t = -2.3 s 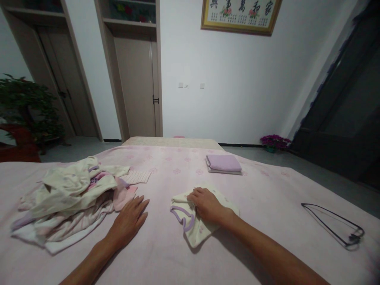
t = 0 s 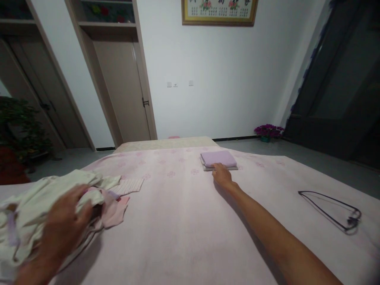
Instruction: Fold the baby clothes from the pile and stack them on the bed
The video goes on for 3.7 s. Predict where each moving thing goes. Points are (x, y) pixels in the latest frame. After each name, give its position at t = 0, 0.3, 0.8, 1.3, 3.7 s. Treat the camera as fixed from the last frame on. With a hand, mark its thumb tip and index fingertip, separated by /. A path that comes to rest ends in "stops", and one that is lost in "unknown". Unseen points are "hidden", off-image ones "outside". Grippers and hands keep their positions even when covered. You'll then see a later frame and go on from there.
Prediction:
lilac baby top: (218, 158) (219, 158) (207, 162) (188, 223) (60, 203)
right hand: (216, 172)/(212, 166) (211, 167)/(209, 162) (214, 147)/(211, 148) unknown

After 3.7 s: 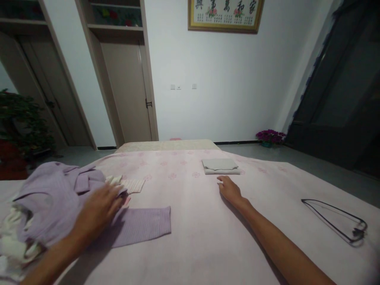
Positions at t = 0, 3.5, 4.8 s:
lilac baby top: (62, 202) (71, 210) (71, 210)
light grey ribbed baby shirt: (220, 166) (39, 199) (47, 202)
left hand: (117, 202)/(121, 191) (19, 188)/(24, 169) (114, 214)/(118, 204)
right hand: (222, 185)/(218, 180) (204, 210)/(200, 211) (225, 203)/(226, 194)

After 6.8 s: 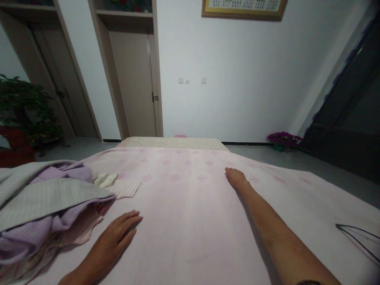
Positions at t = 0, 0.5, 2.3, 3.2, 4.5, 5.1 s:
light grey ribbed baby shirt: (43, 196) (43, 196) (43, 196) (61, 163) (77, 222) (78, 223)
right hand: (230, 175)/(227, 174) (225, 168)/(224, 168) (202, 222)/(198, 215) (203, 221)/(198, 216) (187, 245)/(177, 238) (159, 258)/(160, 262)

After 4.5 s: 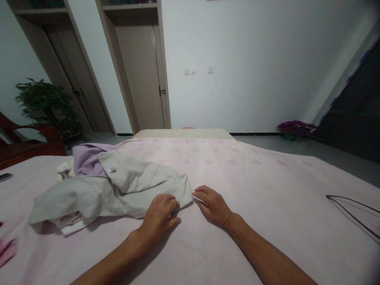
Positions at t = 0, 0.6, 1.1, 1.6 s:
left hand: (177, 217)/(179, 209) (164, 205)/(169, 203) stops
right hand: (199, 201)/(192, 197) (180, 208)/(181, 211) (214, 186)/(212, 189) unknown

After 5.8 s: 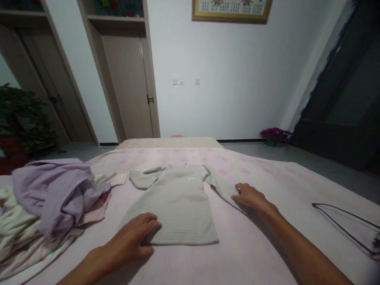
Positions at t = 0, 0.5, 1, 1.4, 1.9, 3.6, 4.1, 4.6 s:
light grey ribbed baby shirt: (177, 203) (179, 203) (179, 212) (180, 213) (185, 221) (181, 220) stops
left hand: (149, 246)/(162, 227) (152, 235)/(163, 233) (149, 279)/(165, 258) (140, 272)/(160, 260) (160, 189)/(162, 190) (148, 182)/(152, 173) unknown
right hand: (234, 196)/(236, 190) (254, 174)/(249, 173) (226, 213)/(229, 217) (225, 228)/(226, 226) (261, 179)/(262, 179) (218, 182)/(220, 176) (187, 203)/(189, 190) (187, 202)/(189, 190)

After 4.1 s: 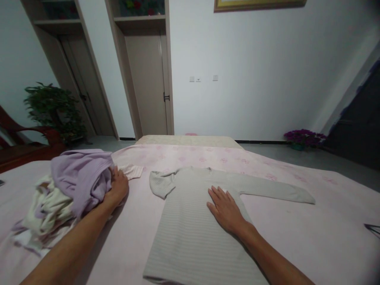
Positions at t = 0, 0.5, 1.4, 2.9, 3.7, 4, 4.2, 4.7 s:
light grey ribbed baby shirt: (199, 222) (199, 222) hidden (206, 218) stops
right hand: (208, 204)/(209, 191) (209, 204)/(209, 191) (209, 203)/(209, 191) (209, 203)/(209, 191) (214, 179)/(215, 172) (223, 182)/(227, 175) (217, 202)/(219, 192) (232, 234)/(232, 212)

